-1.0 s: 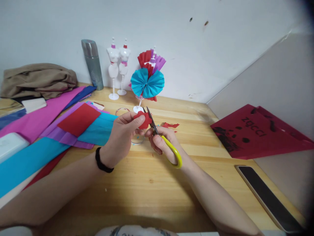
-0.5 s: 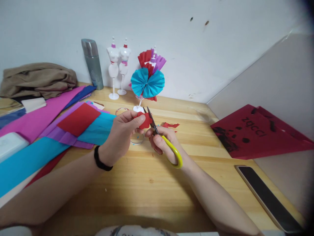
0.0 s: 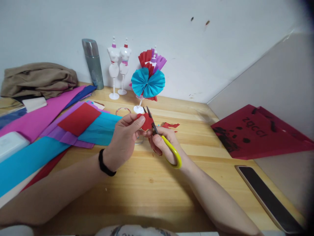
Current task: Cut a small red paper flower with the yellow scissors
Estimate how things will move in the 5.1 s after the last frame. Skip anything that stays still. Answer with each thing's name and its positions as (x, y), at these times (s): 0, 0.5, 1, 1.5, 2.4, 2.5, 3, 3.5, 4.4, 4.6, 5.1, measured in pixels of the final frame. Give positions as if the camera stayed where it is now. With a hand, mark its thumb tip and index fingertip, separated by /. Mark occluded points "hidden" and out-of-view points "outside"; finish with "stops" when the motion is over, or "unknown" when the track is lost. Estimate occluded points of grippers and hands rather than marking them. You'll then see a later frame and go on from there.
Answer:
yellow-handled scissors: (157, 133) (163, 129) (178, 124) (172, 124) (168, 123) (169, 123) (165, 126) (158, 132) (156, 132) (158, 130) (162, 132)
small red paper flower: (145, 122) (144, 119) (149, 123) (152, 128) (148, 129) (148, 128) (144, 120) (143, 118) (141, 118) (143, 119) (144, 120)
left hand: (151, 117)/(144, 122) (149, 114)/(142, 117) (156, 121)/(148, 123) (159, 125)/(153, 130) (160, 131)/(152, 132) (160, 131)/(152, 132) (155, 119)/(148, 122) (156, 117)/(146, 123) (152, 117)/(143, 120) (153, 118)/(148, 117) (154, 122)/(146, 126)
right hand: (152, 136)/(149, 142) (160, 129)/(150, 132) (157, 125)/(163, 117) (153, 129)/(158, 118) (152, 129)/(156, 120) (151, 130)/(156, 120) (160, 125)/(151, 124) (156, 133)/(145, 133) (154, 131)/(144, 132) (157, 128)/(145, 132) (169, 130)/(148, 138)

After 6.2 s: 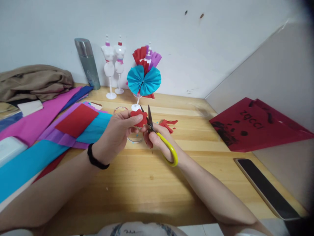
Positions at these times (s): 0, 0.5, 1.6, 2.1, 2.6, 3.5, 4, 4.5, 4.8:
yellow-handled scissors: (154, 132) (170, 123) (156, 130) (154, 133) (152, 134) (152, 134) (152, 134) (155, 133) (155, 132)
small red paper flower: (139, 119) (146, 127) (141, 117) (139, 116) (140, 118) (138, 118) (138, 117) (140, 117) (141, 117)
left hand: (151, 117)/(144, 120) (155, 127)/(151, 130) (150, 120)/(144, 123) (146, 118)/(140, 124) (144, 122)/(140, 126) (143, 121)/(142, 125) (144, 121)/(141, 126) (150, 118)/(143, 124) (149, 118)/(144, 123)
right hand: (149, 133)/(141, 134) (149, 128)/(154, 117) (151, 134)/(143, 132) (149, 139)/(138, 133) (146, 139)/(142, 137) (145, 140)/(141, 137) (146, 139)/(141, 138) (147, 136)/(141, 136) (149, 136)/(140, 135)

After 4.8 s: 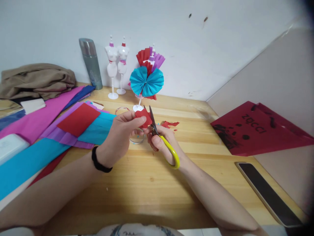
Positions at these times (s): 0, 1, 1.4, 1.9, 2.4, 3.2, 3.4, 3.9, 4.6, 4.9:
small red paper flower: (144, 118) (146, 122) (146, 122) (147, 123) (147, 123) stops
left hand: (151, 119)/(146, 123) (153, 122)/(148, 129) (153, 122)/(147, 129) (153, 123)/(148, 132) (153, 118)/(144, 123) (154, 121)/(146, 127) (154, 123)/(146, 128) (155, 124)/(147, 129) (152, 123)/(148, 128) (151, 123)/(146, 125)

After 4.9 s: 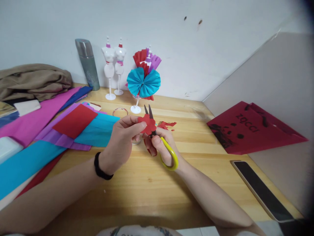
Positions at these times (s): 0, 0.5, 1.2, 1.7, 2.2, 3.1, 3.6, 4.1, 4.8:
yellow-handled scissors: (156, 134) (156, 134) (155, 134) (154, 134) (154, 134) (152, 135) (152, 136) (152, 136) (161, 130)
small red paper flower: (147, 124) (145, 124) (142, 123) (138, 120) (137, 119) (133, 119) (130, 120) (127, 121) (141, 136)
left hand: (148, 124)/(144, 126) (148, 124)/(140, 126) (146, 121)/(139, 122) (144, 120)/(137, 119) (142, 120)/(137, 119) (138, 120)/(133, 118) (134, 123)/(131, 120) (131, 123)/(129, 120) (141, 138)/(140, 136)
right hand: (152, 137)/(142, 145) (150, 137)/(147, 145) (149, 137)/(147, 144) (149, 137)/(146, 143) (149, 137)/(146, 144) (144, 138)/(146, 146) (141, 140)/(148, 147) (144, 141)/(149, 147) (141, 138)/(149, 126)

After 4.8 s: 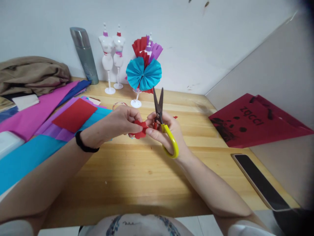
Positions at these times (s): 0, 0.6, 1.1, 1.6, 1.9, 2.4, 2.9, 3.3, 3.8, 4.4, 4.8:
yellow-handled scissors: (161, 123) (168, 118) (155, 123) (149, 126) (150, 126) (151, 127) (150, 127) (151, 127) (151, 127) (152, 128) (153, 129)
small red paper flower: (140, 129) (146, 122) (135, 107) (137, 109) (137, 111) (137, 112) (136, 113) stops
left hand: (141, 132)/(140, 129) (151, 129)/(147, 127) (142, 113)/(138, 114) (144, 116)/(139, 118) (143, 118)/(139, 121) (141, 119)/(139, 121) (141, 120)/(139, 122) (140, 120)/(139, 122) (141, 118)/(139, 120) (138, 118)/(138, 120) (138, 120)/(137, 121)
right hand: (140, 131)/(149, 120) (147, 121)/(156, 116) (151, 124)/(144, 124) (145, 129)/(136, 129) (146, 130)/(138, 129) (145, 131)/(140, 130) (143, 133)/(139, 131) (143, 132)/(141, 132) (144, 131)/(142, 134) (142, 132)/(147, 138) (142, 135)/(149, 139)

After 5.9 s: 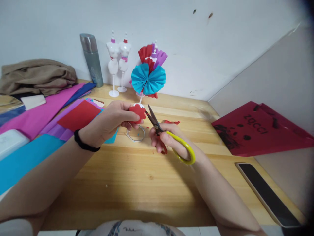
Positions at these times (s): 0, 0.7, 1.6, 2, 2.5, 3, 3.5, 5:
yellow-handled scissors: (161, 132) (172, 123) (175, 118) (173, 119) (162, 126) (172, 119) (167, 120) (171, 119)
small red paper flower: (137, 113) (147, 126) (145, 125) (146, 126) (146, 131) (151, 124) (150, 127) (147, 122)
left hand: (143, 120)/(140, 121) (148, 132)/(147, 133) (147, 131)/(146, 132) (149, 133)/(147, 134) (148, 137)/(148, 138) (158, 133)/(153, 130) (154, 130)/(150, 133) (153, 124)/(148, 127)
right hand: (157, 135)/(151, 139) (150, 130)/(157, 117) (166, 120)/(164, 114) (154, 126)/(160, 117) (145, 134)/(154, 122) (151, 123)/(160, 114) (149, 125)/(157, 117) (155, 120)/(159, 115)

